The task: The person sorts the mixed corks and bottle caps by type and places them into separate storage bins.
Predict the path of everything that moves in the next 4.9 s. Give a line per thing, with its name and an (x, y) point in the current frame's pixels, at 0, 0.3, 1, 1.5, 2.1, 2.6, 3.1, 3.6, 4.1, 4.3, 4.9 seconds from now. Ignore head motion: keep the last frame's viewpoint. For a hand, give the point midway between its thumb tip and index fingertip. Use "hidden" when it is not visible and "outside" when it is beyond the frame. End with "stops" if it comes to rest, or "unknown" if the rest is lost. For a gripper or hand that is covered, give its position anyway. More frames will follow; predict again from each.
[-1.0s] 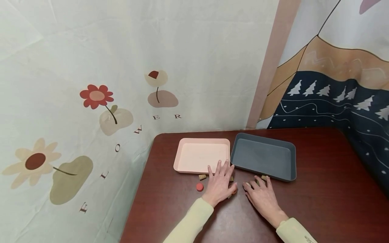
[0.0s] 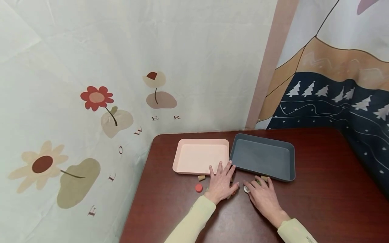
white bottle cap: (247, 189) (252, 187) (274, 167) (273, 163) (272, 164) (270, 167) stops
right hand: (242, 190) (248, 188) (270, 168) (270, 165) (269, 165) (280, 162) (288, 166) (288, 166) (286, 165) (283, 166) (260, 184)

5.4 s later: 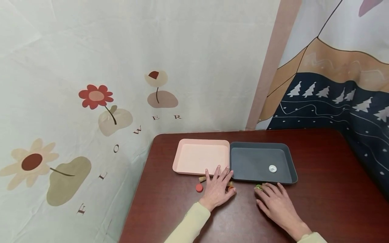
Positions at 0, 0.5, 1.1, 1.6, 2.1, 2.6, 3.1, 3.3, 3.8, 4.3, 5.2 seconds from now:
lime green bottle cap: (259, 188) (259, 188) (261, 190) (264, 189) (260, 181) (262, 168) stops
right hand: (251, 196) (252, 193) (254, 195) (254, 194) (253, 181) (257, 169) (256, 166) (257, 166) (257, 166) (261, 165) (283, 169)

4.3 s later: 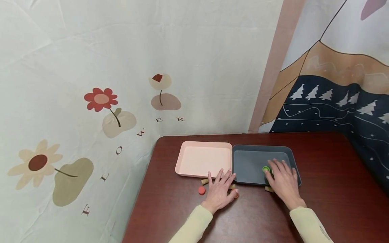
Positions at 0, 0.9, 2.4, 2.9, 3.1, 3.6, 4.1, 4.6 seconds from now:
red bottle cap: (202, 190) (202, 190) (202, 190) (203, 190) (204, 191) (205, 191) (214, 183) (235, 178)
right hand: (263, 167) (286, 172) unknown

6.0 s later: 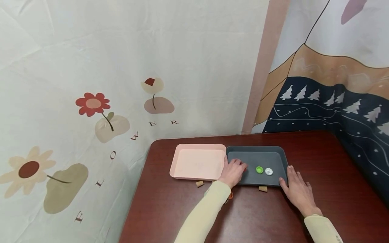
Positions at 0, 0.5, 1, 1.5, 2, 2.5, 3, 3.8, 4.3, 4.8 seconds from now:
left hand: (240, 169) (244, 169) (244, 169) (247, 168) (232, 173) (215, 182) (209, 191) (206, 199) stops

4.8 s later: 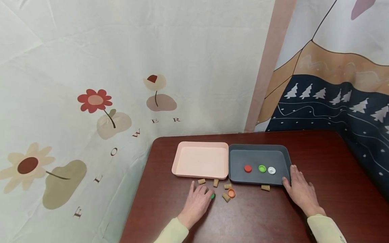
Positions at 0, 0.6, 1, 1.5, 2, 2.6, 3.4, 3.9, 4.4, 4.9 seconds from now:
emerald green bottle cap: (213, 196) (218, 194) (225, 189) (234, 186) (241, 177) (243, 167) hidden hidden (239, 165) (239, 165)
left hand: (207, 196) (214, 194) (220, 190) (229, 186) (237, 177) (238, 167) (234, 166) (233, 166) (236, 167) (228, 161)

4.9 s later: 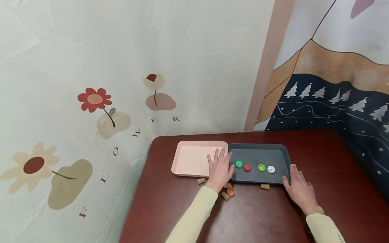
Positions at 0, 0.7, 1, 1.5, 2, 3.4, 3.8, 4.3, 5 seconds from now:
orange bottle cap: (231, 192) (231, 192) (231, 192) (231, 192) (231, 192) (232, 195) (233, 196) (239, 196) (245, 189)
left hand: (228, 160) (208, 168) (203, 174) (198, 180) (196, 182) (197, 184) (197, 183) (208, 183) (227, 185)
right hand: (283, 172) (278, 170) (266, 174) (239, 188) (226, 197) (227, 198) (228, 198) (233, 198) (240, 191)

